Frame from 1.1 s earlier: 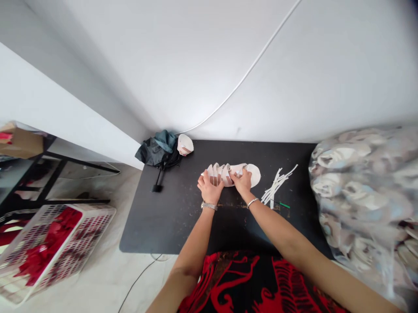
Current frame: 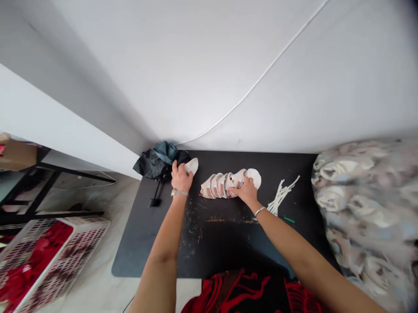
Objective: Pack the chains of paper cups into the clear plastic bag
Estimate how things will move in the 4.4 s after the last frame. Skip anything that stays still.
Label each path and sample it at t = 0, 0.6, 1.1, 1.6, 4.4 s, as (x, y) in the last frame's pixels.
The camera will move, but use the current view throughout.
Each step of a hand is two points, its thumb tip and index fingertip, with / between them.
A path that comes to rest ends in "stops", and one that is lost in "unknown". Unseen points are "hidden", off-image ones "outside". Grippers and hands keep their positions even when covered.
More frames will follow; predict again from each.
nested chain of beige cup-shaped pieces: (229, 183) (245, 176) outside outside hidden
single beige cup-shaped piece: (190, 168) (277, 195) outside hidden hidden
large clear plastic bag of beige pieces: (369, 217) (369, 217) (369, 217) (369, 217) (407, 204)
right hand: (230, 188)/(242, 178) (230, 185)/(238, 178) outside outside outside

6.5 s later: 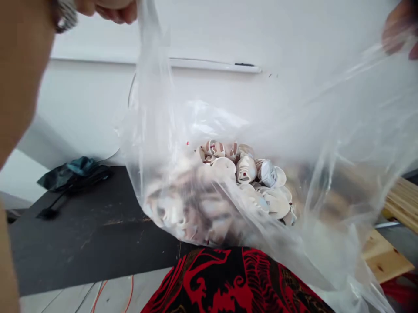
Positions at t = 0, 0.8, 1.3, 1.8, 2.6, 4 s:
large clear plastic bag of beige pieces: hidden (213, 193) (223, 195) (235, 197) (232, 184) (223, 192)

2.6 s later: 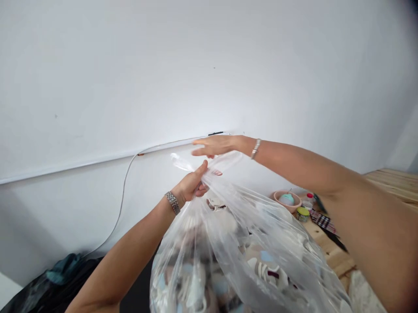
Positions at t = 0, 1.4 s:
large clear plastic bag of beige pieces: (232, 256) (225, 271)
left hand: (209, 158)/(218, 176) (225, 196)/(221, 203)
right hand: (192, 160)/(191, 153) (203, 171)/(199, 168)

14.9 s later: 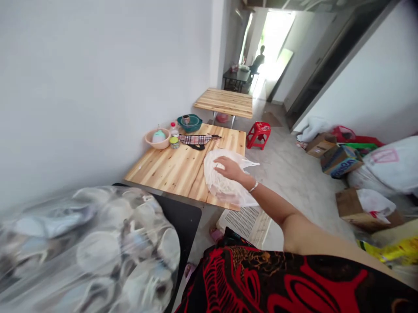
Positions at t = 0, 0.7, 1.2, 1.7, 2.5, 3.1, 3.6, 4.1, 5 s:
bunch of white strips: hidden (217, 178) (214, 175) (246, 168) (150, 136) (177, 143) (199, 150) (209, 158) hidden
small white plastic bag of strips: (225, 178) (225, 175) (225, 173) (225, 173) (191, 153) (194, 157) (206, 155) (215, 158) (212, 167)

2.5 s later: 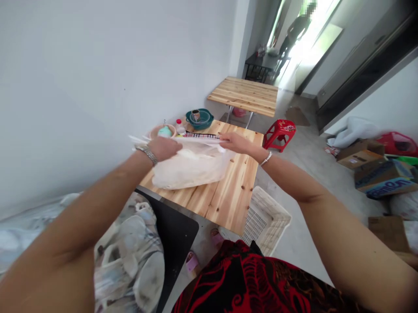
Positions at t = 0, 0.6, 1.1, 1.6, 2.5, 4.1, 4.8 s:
bunch of white strips: (142, 141) (172, 153) (198, 164) (213, 168) hidden hidden hidden
small white plastic bag of strips: (191, 163) (192, 170) (209, 167) (220, 168) (215, 179) (206, 212) (206, 211)
left hand: (176, 152)/(174, 151) (210, 165)/(211, 165) (180, 176)/(185, 169) (207, 177)/(212, 169) (172, 176)/(172, 167) (226, 200)/(217, 195) (215, 190)/(215, 191)
right hand: (218, 145)/(221, 146) (218, 147)/(220, 153) (242, 137)/(245, 143) (251, 143)/(252, 143) (252, 171)/(242, 165) (204, 185)/(195, 179) (224, 188)/(217, 183)

